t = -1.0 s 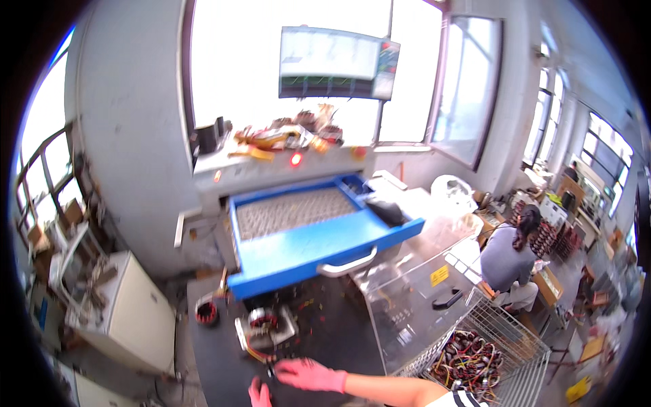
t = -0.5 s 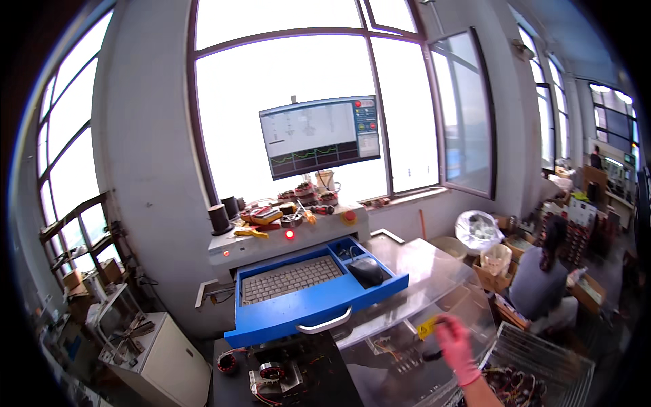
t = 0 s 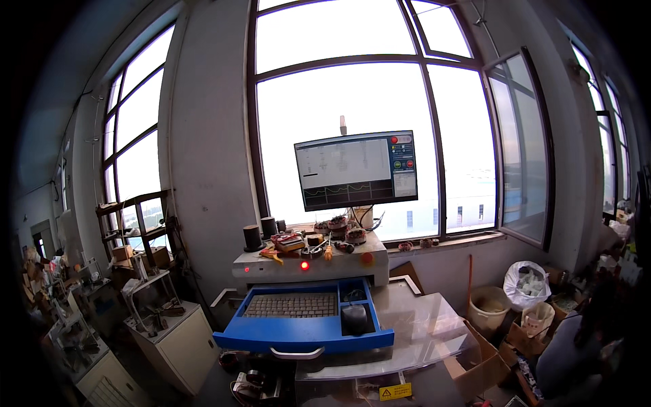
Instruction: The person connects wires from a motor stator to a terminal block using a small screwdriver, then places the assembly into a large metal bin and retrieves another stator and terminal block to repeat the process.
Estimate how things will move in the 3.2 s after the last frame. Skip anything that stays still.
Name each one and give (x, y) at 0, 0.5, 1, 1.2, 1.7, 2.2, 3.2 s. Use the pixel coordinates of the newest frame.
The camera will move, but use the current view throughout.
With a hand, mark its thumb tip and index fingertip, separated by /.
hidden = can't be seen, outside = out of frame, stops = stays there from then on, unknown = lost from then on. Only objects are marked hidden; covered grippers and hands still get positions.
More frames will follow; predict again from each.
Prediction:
clear acrylic safety cover with yellow warning label: (384, 374) (361, 391) (244, 398) (228, 397) (219, 398) stops
right hand: (486, 403)/(488, 400) outside outside outside outside (386, 379)/(378, 365) (382, 378)/(371, 367)

